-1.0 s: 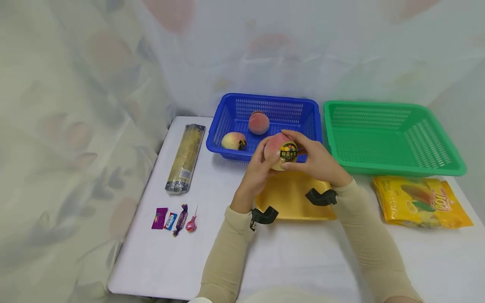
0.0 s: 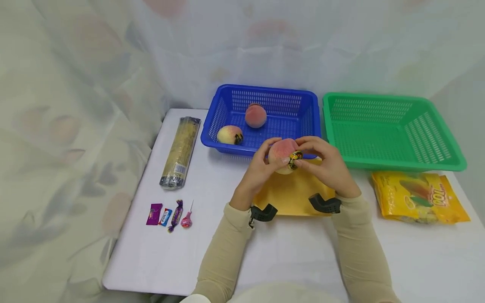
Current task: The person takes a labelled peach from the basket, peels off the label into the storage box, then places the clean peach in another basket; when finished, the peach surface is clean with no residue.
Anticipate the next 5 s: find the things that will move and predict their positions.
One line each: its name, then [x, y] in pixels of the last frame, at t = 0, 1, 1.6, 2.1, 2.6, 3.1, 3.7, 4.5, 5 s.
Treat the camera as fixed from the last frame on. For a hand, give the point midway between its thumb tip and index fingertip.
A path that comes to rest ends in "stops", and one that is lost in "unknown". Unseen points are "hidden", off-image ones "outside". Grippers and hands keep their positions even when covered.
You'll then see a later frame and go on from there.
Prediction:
pink and yellow peach: [284, 157] [285, 155] [283, 154] [275, 148] [275, 148] [277, 148] [283, 152] [364, 124] [360, 138]
black and gold fruit label: [295, 158] [298, 160] [299, 161] [305, 177] [302, 182] [304, 181] [306, 184] stops
left hand: [280, 149] [280, 148] [279, 147] [267, 140] [268, 141] [269, 141] [276, 144] [366, 118] [364, 137]
right hand: [291, 157] [299, 157] [302, 158] [306, 172] [305, 178] [307, 178] [305, 166] [312, 175] [308, 176]

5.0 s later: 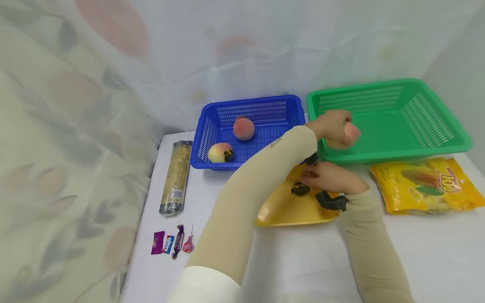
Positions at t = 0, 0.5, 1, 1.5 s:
left hand: [348, 133] [351, 142] [348, 141] [331, 130]

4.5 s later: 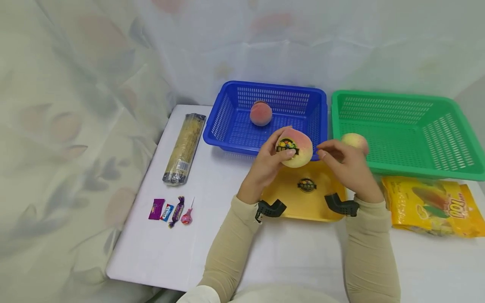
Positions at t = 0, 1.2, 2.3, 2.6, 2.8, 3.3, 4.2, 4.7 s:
pink and yellow peach: [294, 148] [304, 152] [298, 150] [298, 151] [299, 151] [298, 150] [278, 137] [272, 134]
black and gold fruit label: [286, 147] [305, 150] [302, 152] [303, 153] [303, 153] [302, 153] [300, 151] [288, 170]
left hand: [288, 138] [301, 151] [298, 152] [298, 153] [298, 152] [298, 152] [277, 136] [270, 132]
right hand: [314, 150] [304, 151] [305, 147] [306, 147] [305, 147] [307, 147] [306, 148] [290, 167]

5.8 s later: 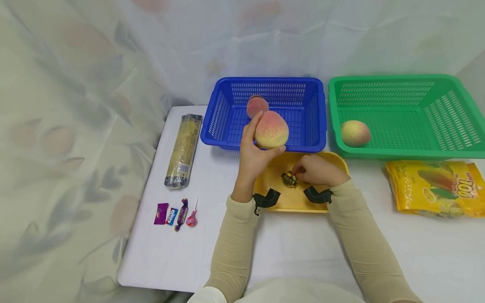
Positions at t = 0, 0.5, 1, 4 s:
pink and yellow peach: [271, 130] [272, 131] [277, 134] [363, 110]
left hand: [269, 129] [270, 130] [275, 132] [282, 89]

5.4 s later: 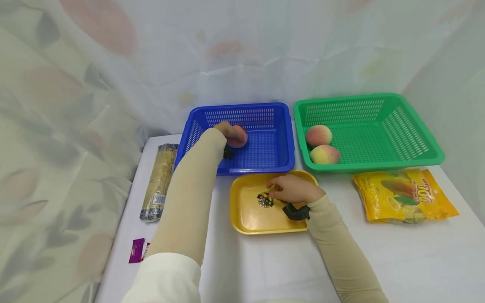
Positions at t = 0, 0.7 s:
pink and yellow peach: [237, 136] [261, 128]
left hand: [234, 136] [257, 131]

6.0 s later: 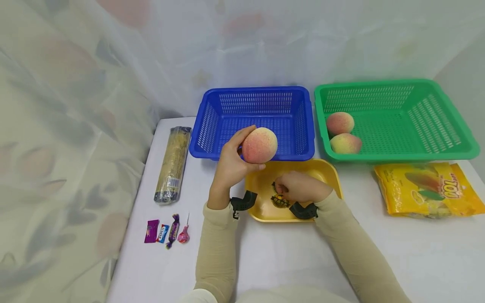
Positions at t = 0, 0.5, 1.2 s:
pink and yellow peach: [260, 146] [259, 145] [275, 151]
left hand: [257, 146] [256, 147] [272, 151]

